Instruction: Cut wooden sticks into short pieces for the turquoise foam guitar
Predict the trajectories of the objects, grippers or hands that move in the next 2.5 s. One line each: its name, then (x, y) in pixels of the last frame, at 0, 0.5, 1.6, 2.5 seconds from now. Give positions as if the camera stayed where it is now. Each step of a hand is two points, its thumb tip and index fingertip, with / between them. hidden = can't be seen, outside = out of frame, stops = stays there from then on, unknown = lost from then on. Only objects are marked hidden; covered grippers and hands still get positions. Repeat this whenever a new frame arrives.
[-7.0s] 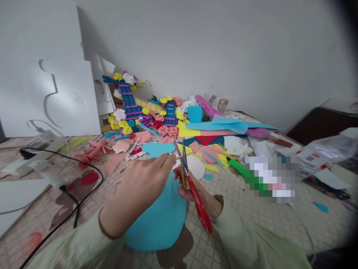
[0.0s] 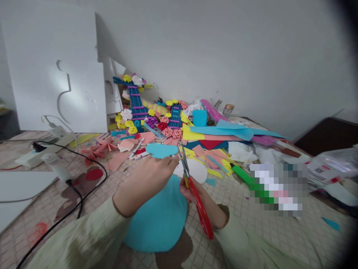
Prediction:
left hand: (166, 169)/(175, 161) (166, 166)/(176, 161) (165, 166)/(172, 166) (164, 168)/(170, 167)
right hand: (180, 187)/(182, 188) (181, 195)/(188, 193) (180, 196)/(186, 192) (179, 186)/(182, 185)

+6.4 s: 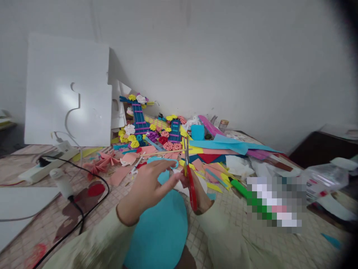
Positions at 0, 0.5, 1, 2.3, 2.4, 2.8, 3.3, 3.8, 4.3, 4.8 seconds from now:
red and yellow scissors: (189, 171) (172, 175) (173, 174) (180, 181) (181, 181) (181, 181) (181, 181) (183, 184) stops
long wooden stick: (163, 152) (166, 154) (165, 153) (170, 157) (171, 156) (172, 161) (172, 163) (174, 166) stops
left hand: (179, 174)/(178, 164) (164, 160)/(168, 160) (163, 158)/(164, 164) (167, 162)/(167, 164) (167, 163)/(169, 162) (168, 167)/(170, 164) (168, 170)/(169, 167) (166, 174)/(171, 169) (164, 175)/(167, 176) (165, 173)/(168, 173)
right hand: (180, 177)/(182, 175) (171, 215)/(173, 176) (173, 215)/(175, 170) (172, 204)/(172, 175) (175, 194)/(170, 178) (182, 199)/(171, 181) (177, 196)/(174, 182) (178, 190)/(176, 187) (179, 186)/(175, 192) (174, 192)/(174, 194)

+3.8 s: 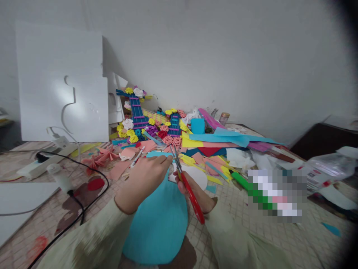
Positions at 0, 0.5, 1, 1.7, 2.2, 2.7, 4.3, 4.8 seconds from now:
red and yellow scissors: (182, 176) (180, 177) (181, 178) (182, 181) (183, 182) (183, 182) (188, 167) (189, 170)
long wooden stick: (173, 158) (172, 159) (173, 159) (173, 160) (173, 160) (173, 158) (157, 150) (158, 150)
left hand: (164, 167)/(170, 162) (163, 169)/(165, 169) (163, 166)/(167, 166) (166, 167)/(168, 167) (163, 165)/(167, 166) (165, 165)/(169, 163) (203, 199)/(193, 159) (205, 198)/(197, 171)
right hand: (177, 182)/(175, 180) (178, 179)/(174, 185) (173, 185)/(174, 187) (174, 190)/(177, 192) (171, 188)/(177, 190) (174, 189)/(180, 187) (178, 183)/(175, 177) unknown

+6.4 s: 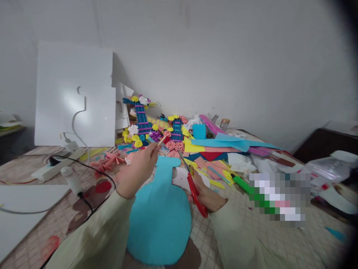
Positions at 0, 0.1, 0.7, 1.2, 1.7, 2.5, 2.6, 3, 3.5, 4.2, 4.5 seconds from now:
red and yellow scissors: (193, 176) (193, 176) (203, 183) (208, 185) stops
long wooden stick: (158, 145) (159, 144) (174, 160) (183, 174) (185, 176) (182, 176) (183, 177) (181, 180) (178, 178) (174, 183) hidden
left hand: (161, 150)/(162, 153) (161, 148)/(162, 154) (174, 163)/(173, 173) (180, 176)/(181, 176) (185, 180)/(183, 182) (177, 180)/(177, 183) (176, 180)/(178, 182) (176, 182)/(178, 185) (173, 184)/(176, 183) stops

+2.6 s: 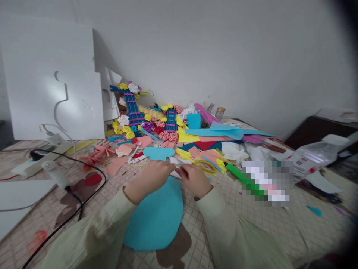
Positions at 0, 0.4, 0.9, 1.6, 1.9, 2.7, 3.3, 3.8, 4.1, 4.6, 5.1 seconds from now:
long wooden stick: (175, 167) (173, 170) (170, 168) (166, 173) hidden hidden (163, 174) (134, 163) (125, 166) (115, 159) (138, 187)
short wooden stick piece: hidden hidden hidden hidden hidden hidden hidden (175, 167) (174, 167) (180, 165) (202, 162)
left hand: (167, 170)/(169, 172) (168, 172)/(170, 174) (164, 175)/(168, 173) (161, 175)/(166, 173) (163, 176)/(167, 174) (162, 175)/(168, 171) (170, 179)/(168, 181) (142, 167)/(138, 170) (128, 168)/(126, 167) (124, 161)/(120, 165) (156, 173)/(159, 170)
right hand: (177, 170)/(180, 175) (177, 170)/(178, 175) (173, 170)/(174, 174) (170, 172)/(172, 173) unknown

